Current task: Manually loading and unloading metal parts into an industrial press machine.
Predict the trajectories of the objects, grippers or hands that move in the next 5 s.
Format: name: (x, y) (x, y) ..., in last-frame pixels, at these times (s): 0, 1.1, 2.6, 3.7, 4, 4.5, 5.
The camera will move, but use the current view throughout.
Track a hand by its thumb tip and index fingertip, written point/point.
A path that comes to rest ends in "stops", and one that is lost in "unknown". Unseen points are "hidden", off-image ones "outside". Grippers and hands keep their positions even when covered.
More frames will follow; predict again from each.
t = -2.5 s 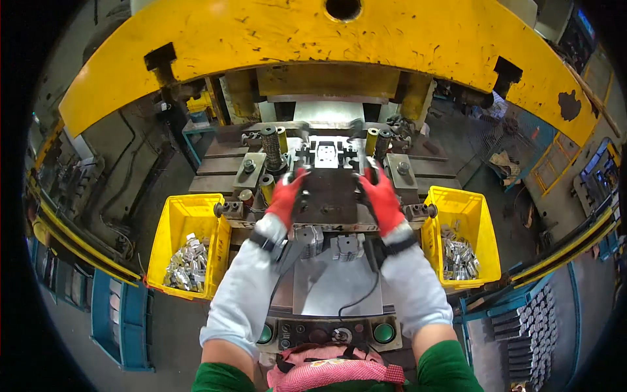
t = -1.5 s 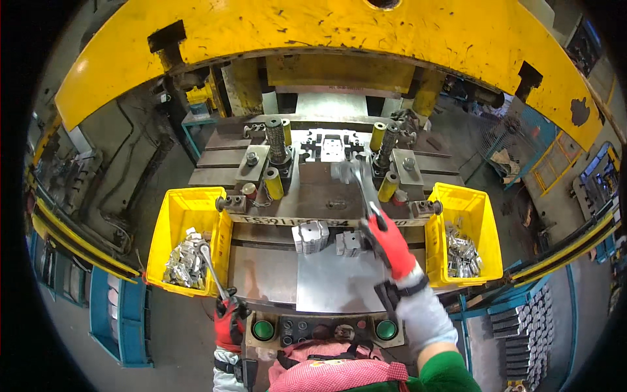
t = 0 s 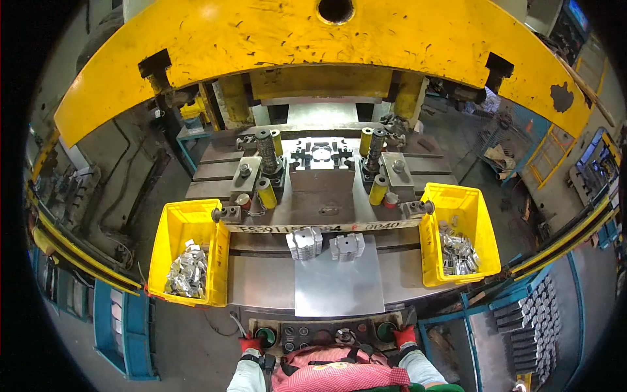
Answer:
metal pickup tool with black handle: (238, 325) (213, 340) (207, 281) (224, 335) (250, 323) (239, 326) (239, 323)
metal pickup tool with black handle: (409, 318) (447, 310) (363, 260) (477, 265) (416, 323) (408, 318) (411, 319)
stamped silver metal blank: (347, 243) (347, 243) (345, 242) (324, 153) (324, 153) (324, 153) hidden
left hand: (264, 337)/(246, 335) (229, 347)/(232, 349) (224, 310)/(224, 298) (244, 341)/(233, 342) (268, 330)/(254, 330) (261, 339)/(240, 335) (260, 336)/(243, 331)
right hand: (392, 333)/(409, 326) (432, 322)/(435, 324) (369, 285)/(372, 268) (454, 279)/(467, 276) (407, 335)/(422, 331) (391, 332)/(408, 328) (391, 332)/(409, 329)

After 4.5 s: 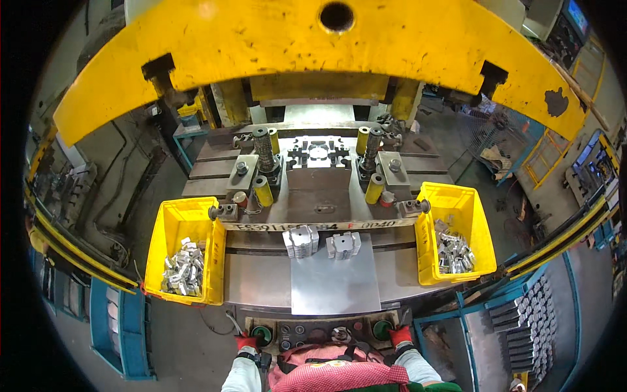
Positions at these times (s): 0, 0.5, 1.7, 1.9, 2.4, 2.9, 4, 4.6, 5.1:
metal pickup tool with black handle: (236, 324) (236, 321) (282, 156) (203, 232) (196, 277) (205, 287) (240, 326) (235, 326) (230, 326)
metal pickup tool with black handle: (405, 318) (408, 318) (369, 154) (456, 228) (362, 258) (331, 159) (406, 317) stops
stamped silver metal blank: (343, 242) (343, 242) (343, 242) (343, 242) (344, 241) (317, 148) (318, 151) (318, 151) hidden
left hand: (258, 337)/(237, 333) (257, 334)/(241, 329) (283, 185)/(284, 177) (213, 265)/(209, 257) (213, 307)/(211, 296) (228, 316)/(223, 305) (261, 341)/(252, 334) (258, 337)/(238, 334) (250, 332)/(236, 330)
right hand: (388, 331)/(405, 327) (388, 331)/(406, 328) (363, 191)/(374, 174) (437, 262)/(451, 246) (367, 284)/(369, 267) (327, 179)/(335, 174) (394, 334)/(395, 327) (385, 331)/(407, 325) (382, 330)/(400, 326)

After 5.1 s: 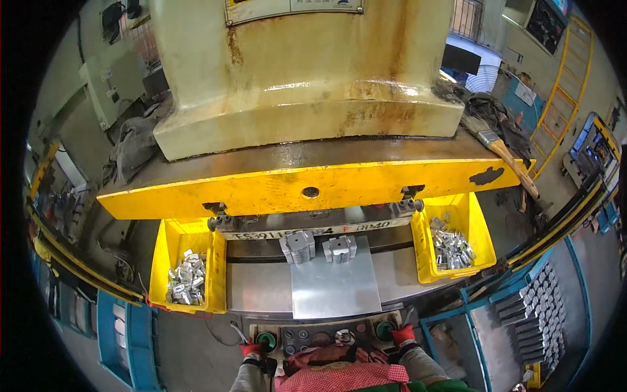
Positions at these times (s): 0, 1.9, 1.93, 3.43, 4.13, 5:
metal pickup tool with black handle: (239, 333) (192, 284) (192, 283) (184, 328) (245, 333) (244, 332)
metal pickup tool with black handle: (409, 317) (359, 262) (358, 260) (436, 218) (411, 317) (411, 317)
stamped silver metal blank: (339, 245) (343, 244) (343, 243) (315, 161) stops
left hand: (259, 339)/(245, 338) (204, 305)/(215, 301) (205, 306)/(215, 301) (208, 340)/(208, 342) (265, 339)/(253, 342) (264, 338)/(250, 340)
right hand: (389, 331)/(407, 326) (371, 292)/(374, 272) (371, 290)/(374, 270) (416, 252)/(430, 238) (392, 332)/(414, 322) (392, 331)/(410, 326)

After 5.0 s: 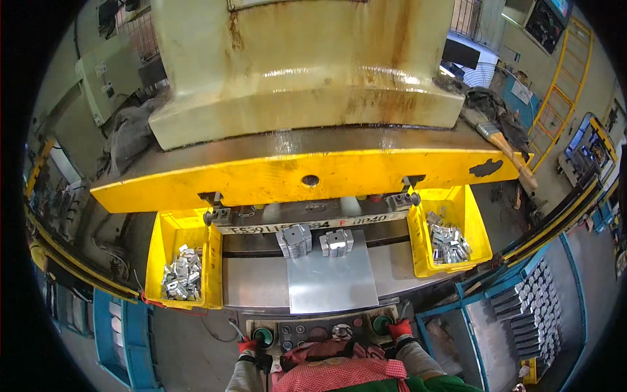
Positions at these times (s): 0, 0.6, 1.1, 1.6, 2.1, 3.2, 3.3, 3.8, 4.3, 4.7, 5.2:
metal pickup tool with black handle: (238, 330) (220, 246) (274, 160) (192, 290) (187, 287) (237, 337) (246, 331) (238, 328) (236, 327) (232, 332) (210, 262)
metal pickup tool with black handle: (405, 311) (426, 211) (344, 156) (401, 256) (344, 207) (445, 305) (421, 312) (405, 310) (405, 310) (399, 309) (438, 216)
stamped silver metal blank: (336, 238) (336, 238) (336, 238) (336, 238) (322, 188) (307, 154) stops
left hand: (259, 336)/(244, 339) (230, 275)/(230, 267) (274, 190)/(274, 185) (199, 312)/(209, 308) (215, 313)/(213, 303) (247, 344)/(244, 346) (250, 340)/(251, 343) (263, 339)/(239, 338) (259, 337)/(238, 336) (250, 337)/(245, 340) (235, 294)/(230, 283)
right hand: (386, 325)/(404, 320) (413, 239)/(419, 228) (345, 187)/(357, 170) (402, 286)/(411, 270) (352, 239)/(353, 220) (429, 314)/(442, 310) (407, 323)/(419, 319) (388, 326)/(411, 317) (388, 324)/(406, 319) (388, 323)/(403, 316) (418, 251)/(429, 236)

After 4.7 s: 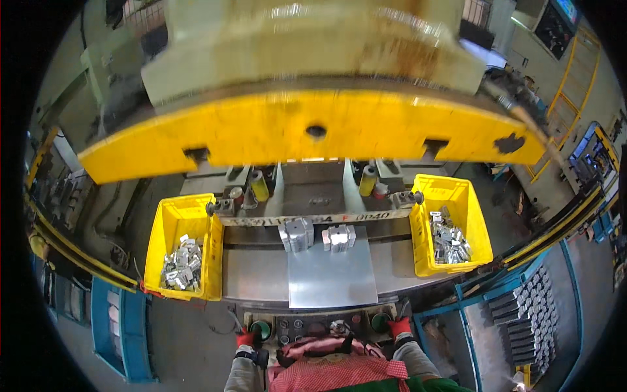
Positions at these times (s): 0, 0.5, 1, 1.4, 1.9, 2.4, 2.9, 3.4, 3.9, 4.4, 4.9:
metal pickup tool with black handle: (236, 320) (222, 248) (312, 154) (189, 265) (200, 266) (193, 283) (188, 318) (248, 317) (240, 318) (243, 317) (205, 333)
metal pickup tool with black handle: (404, 310) (450, 219) (354, 153) (459, 247) (363, 250) (336, 159) (426, 199) (412, 312) (408, 310) (408, 309) (464, 306)
stamped silver metal blank: (338, 234) (338, 234) (338, 234) (338, 234) (347, 233) (323, 146) stops
left hand: (254, 326)/(249, 329) (244, 282)/(240, 271) (305, 177)/(308, 175) (202, 288)/(207, 284) (218, 294)/(221, 284) (216, 301)/(217, 296) (214, 325)/(211, 329) (267, 329)/(254, 328) (267, 329)/(246, 328) (266, 326)/(245, 327) (225, 337)/(225, 337)
right hand: (391, 322)/(407, 317) (428, 251)/(440, 237) (350, 182)/(359, 166) (443, 273)/(456, 260) (373, 276)/(376, 257) (338, 177)/(341, 174) (409, 233)/(419, 222) (397, 327)/(410, 317) (392, 325)/(411, 316) (392, 325)/(410, 317) (442, 317)/(450, 318)

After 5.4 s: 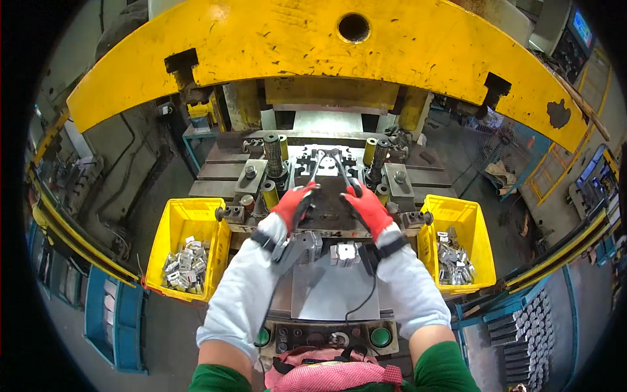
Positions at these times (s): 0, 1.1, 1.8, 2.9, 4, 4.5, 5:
metal pickup tool with black handle: (315, 171) (198, 272) (188, 296) (237, 321) (236, 322) (256, 228) (284, 175)
metal pickup tool with black handle: (344, 173) (364, 265) (339, 175) (403, 325) (403, 324) (408, 214) (391, 180)
stamped silver metal blank: (346, 252) (348, 250) (330, 163) (325, 163) (325, 163) (325, 163) hidden
left hand: (317, 191)/(319, 189) (215, 300)/(216, 291) (208, 319)/(210, 312) (258, 338)/(236, 332) (248, 337)/(239, 337) (260, 266)/(256, 255) (285, 212)/(285, 201)
right hand: (349, 198)/(353, 187) (371, 288)/(374, 271) (335, 193)/(341, 188) (385, 339)/(401, 334) (388, 337)/(397, 336) (402, 249)/(414, 232) (384, 219)/(399, 200)

